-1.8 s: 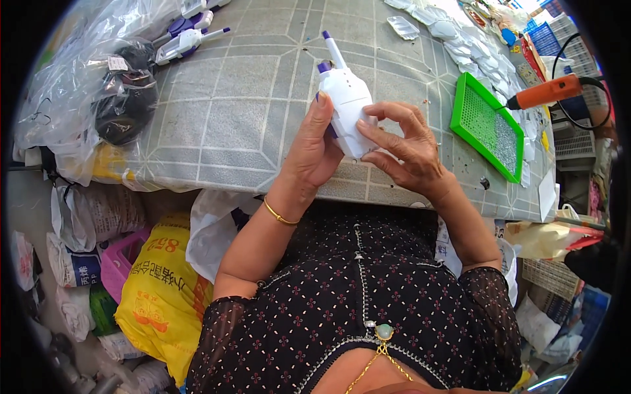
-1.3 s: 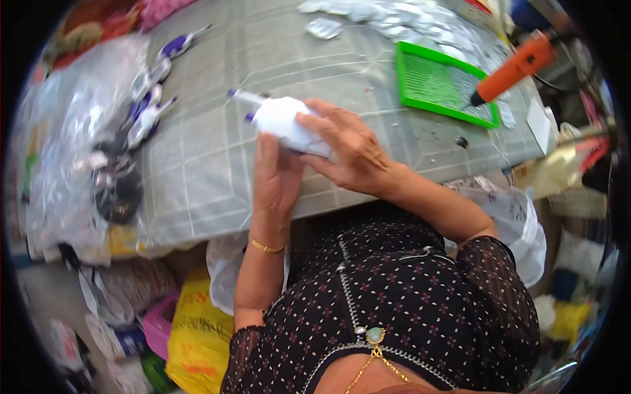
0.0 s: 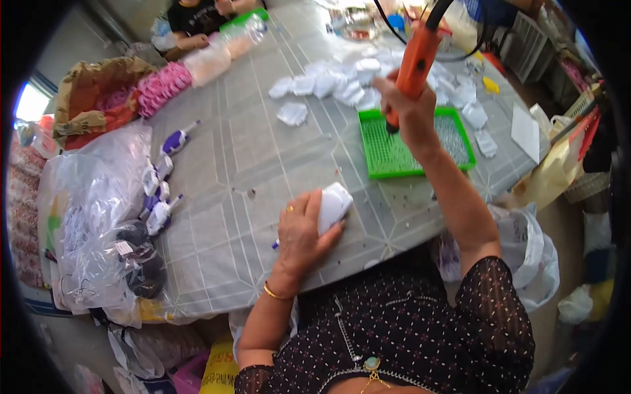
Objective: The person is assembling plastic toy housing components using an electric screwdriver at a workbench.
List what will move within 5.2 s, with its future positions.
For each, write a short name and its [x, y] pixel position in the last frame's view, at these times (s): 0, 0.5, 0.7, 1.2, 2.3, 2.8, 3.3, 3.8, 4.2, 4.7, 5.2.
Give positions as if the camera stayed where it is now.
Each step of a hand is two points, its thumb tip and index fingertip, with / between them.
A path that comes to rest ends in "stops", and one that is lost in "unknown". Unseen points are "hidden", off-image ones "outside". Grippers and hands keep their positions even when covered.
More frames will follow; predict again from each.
orange electric screwdriver: [414, 67] [406, 97] [405, 103] [403, 107] [415, 115] [409, 114] [403, 115] [393, 109] [439, 62] stops
white and purple toy walkie-talkie: [323, 212] [324, 213] [325, 212] [325, 210] [325, 211] [325, 211] [325, 210] [324, 212] [236, 307] hidden hidden
white and purple toy walkie-talkie: [164, 166] [164, 166] [164, 166] [164, 166] [164, 166] [164, 166] [164, 166] [164, 166] [171, 173] [183, 183] [199, 195]
white plastic battery cover: [333, 205] [333, 206] [334, 205] [334, 204] [334, 204] [334, 204] [334, 203] [334, 205] [238, 298] hidden hidden
left hand: [339, 226]/[318, 190] [338, 226]/[318, 192] [339, 225]/[318, 192] [340, 223]/[318, 190] [339, 220]/[321, 192] [338, 220]/[320, 191] [344, 220]/[321, 190] [344, 220]/[324, 192] [250, 312]/[222, 294] [286, 316]/[269, 309] [179, 262]/[166, 252]
right hand: [376, 81]/[387, 79] [373, 95]/[379, 94] [372, 105]/[378, 103] [369, 110]/[374, 106] [401, 137]/[384, 116] [345, 133]/[354, 128] [331, 144]/[350, 145] [332, 152]/[343, 143] [348, 114]/[367, 80] [150, 180]/[149, 159] [181, 191]/[178, 177]

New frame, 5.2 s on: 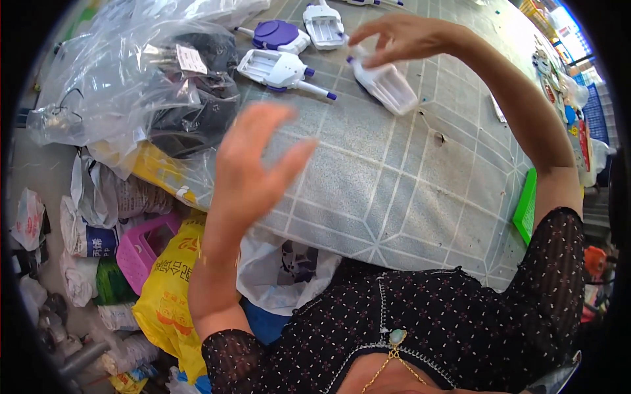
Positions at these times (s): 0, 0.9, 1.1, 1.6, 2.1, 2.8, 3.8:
white and purple toy walkie-talkie: hidden [474, 69] [493, 121] [446, 235] [471, 207] [492, 235] [491, 255]
white and purple toy walkie-talkie: [385, 85] [452, 158] stops
purple-faced toy walkie-talkie: [279, 36] [385, 82] stops
white and purple toy walkie-talkie: [273, 69] [354, 118] [359, 110] stops
white plastic battery cover: hidden hidden hidden hidden hidden [503, 253] [490, 281]
left hand: [309, 153]/[289, 120] [409, 127]/[397, 83] [463, 141]/[451, 92] [469, 228]/[467, 231] [479, 187]/[497, 201] [481, 216]/[502, 210] [476, 233]/[502, 229]
right hand: [359, 57]/[348, 34] [469, 84]/[473, 66] [522, 131]/[501, 129] [523, 213]/[532, 197] [548, 168]/[549, 162] [492, 272]/[511, 261] [476, 300]/[503, 281]

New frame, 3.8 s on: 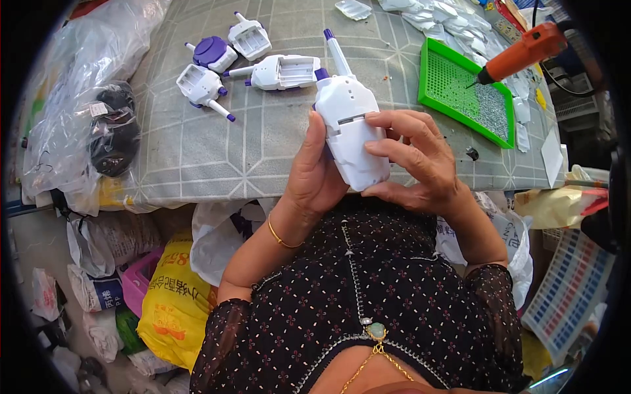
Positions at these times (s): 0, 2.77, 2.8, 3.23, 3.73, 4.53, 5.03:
orange electric screwdriver: [523, 54] [482, 62] [483, 62] [480, 65] [513, 85] [484, 80] [480, 81]
white and purple toy walkie-talkie: [351, 128] [364, 123] stops
white plastic battery cover: [359, 155] [378, 121] stops
left hand: [293, 110]/[355, 97] [379, 143]/[366, 98] [380, 143]/[366, 98] [381, 145]/[367, 100] stops
right hand: [368, 191]/[370, 144] [461, 40]/[469, 41] [460, 41]/[469, 42] [457, 41]/[464, 44] [523, 72]/[516, 55] [444, 56]/[453, 52] [434, 55]/[447, 57]

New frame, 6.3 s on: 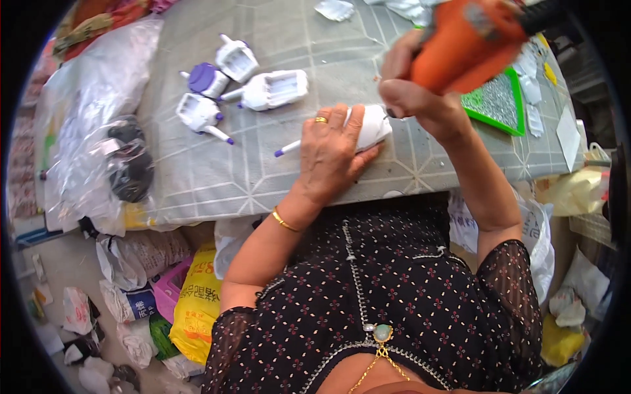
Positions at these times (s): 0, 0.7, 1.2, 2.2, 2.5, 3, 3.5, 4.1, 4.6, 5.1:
orange electric screwdriver: [463, 47] [505, 10] stops
white and purple toy walkie-talkie: [274, 90] [278, 85] [269, 127] [279, 136] [290, 141] [292, 148] [303, 160] [299, 152] [306, 141] [328, 133]
white plastic battery cover: [334, 10] [334, 10] [334, 10] [283, 149] [306, 155] [314, 157] [309, 184] [305, 169] [321, 152] [348, 133]
left hand: [371, 147]/[356, 106] [260, 239]/[242, 227] [242, 122]/[268, 106] [255, 129]/[292, 105] [283, 135]/[304, 114] [269, 141]/[303, 115] [272, 145]/[321, 124] [271, 149]/[319, 125] [290, 148]/[325, 130] [343, 156]/[330, 109]
right hand: [377, 86]/[397, 73] [296, 99]/[292, 66] [322, 90]/[323, 80] [321, 151]/[294, 115] [312, 162]/[308, 120] [339, 179]/[312, 149] [339, 204]/[313, 175] [345, 189]/[320, 169] [335, 178]/[322, 136] [395, 125]/[389, 105]

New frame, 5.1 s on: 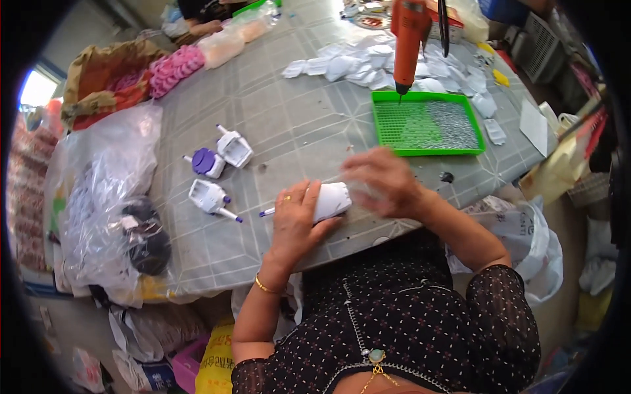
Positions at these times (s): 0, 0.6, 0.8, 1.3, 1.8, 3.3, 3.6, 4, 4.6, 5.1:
orange electric screwdriver: [408, 41] [442, 73] [435, 81] [434, 84] [434, 85] [384, 118] [380, 120] [382, 119] [388, 93] [338, 29]
white and purple toy walkie-talkie: [317, 202] [331, 198] [332, 197] [333, 198] [333, 198] [333, 195] [334, 196] [334, 197] [324, 192] [256, 313]
white plastic battery cover: [332, 199] [345, 190] [346, 188] [346, 187] [345, 186] [338, 187] [337, 187] [338, 188] [329, 185] [251, 308]
left hand: [334, 219]/[316, 182] [350, 213]/[326, 176] [349, 210]/[328, 180] [345, 207]/[326, 180] [345, 208]/[326, 180] [350, 207]/[330, 179] [350, 206]/[330, 179] [352, 206]/[330, 180] [338, 201]/[316, 178] [269, 312]/[245, 306]
right hand: [368, 184]/[358, 170] [416, 56]/[425, 58] [410, 62]/[417, 67] [408, 67]/[414, 74] [408, 73]/[413, 80] [350, 111]/[363, 119] [346, 117]/[358, 120] [339, 129]/[353, 128] [356, 114]/[351, 109] [286, 168]/[278, 140]

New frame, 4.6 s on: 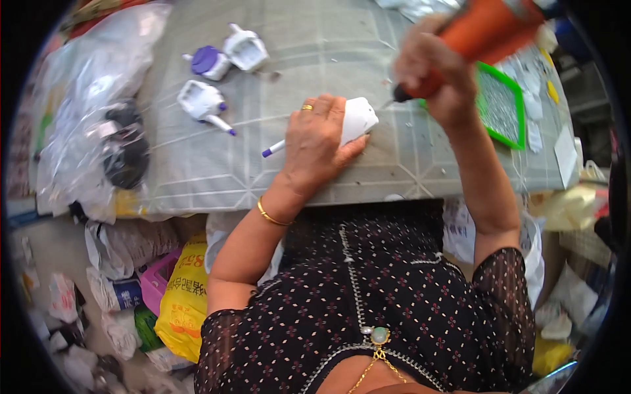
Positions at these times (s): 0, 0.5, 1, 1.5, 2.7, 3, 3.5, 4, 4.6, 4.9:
orange electric screwdriver: [471, 41] outside outside outside outside outside outside outside [472, 8] [485, 28]
white and purple toy walkie-talkie: [342, 124] [231, 246] hidden hidden hidden hidden hidden hidden hidden hidden
white and purple toy walkie-talkie: [246, 50] [246, 50] [233, 78] [264, 132] [283, 142] [287, 146] [286, 146] [277, 136] [329, 129] [349, 134]
white plastic battery cover: [358, 118] [232, 240] hidden hidden hidden hidden hidden hidden hidden hidden
white plastic battery cover: hidden hidden hidden outside [301, 148] [301, 163] [295, 164] [295, 145] [344, 128] [364, 132]
left hand: [355, 139]/[338, 106] [246, 247]/[221, 238] [188, 167]/[218, 135] [237, 125]/[271, 112] [250, 137]/[285, 112] [254, 137]/[295, 115] [251, 139]/[292, 117] [255, 139]/[289, 116] [343, 151]/[330, 111] [366, 154]/[347, 114]
right hand: [429, 45]/[418, 38] [304, 85]/[303, 50] [249, 100]/[254, 84] [373, 0]/outside [331, 163]/[302, 130] [324, 179]/[299, 151] [313, 188]/[291, 155] [304, 164]/[290, 130] [420, 82]/[437, 62] [484, 3]/[501, 3]

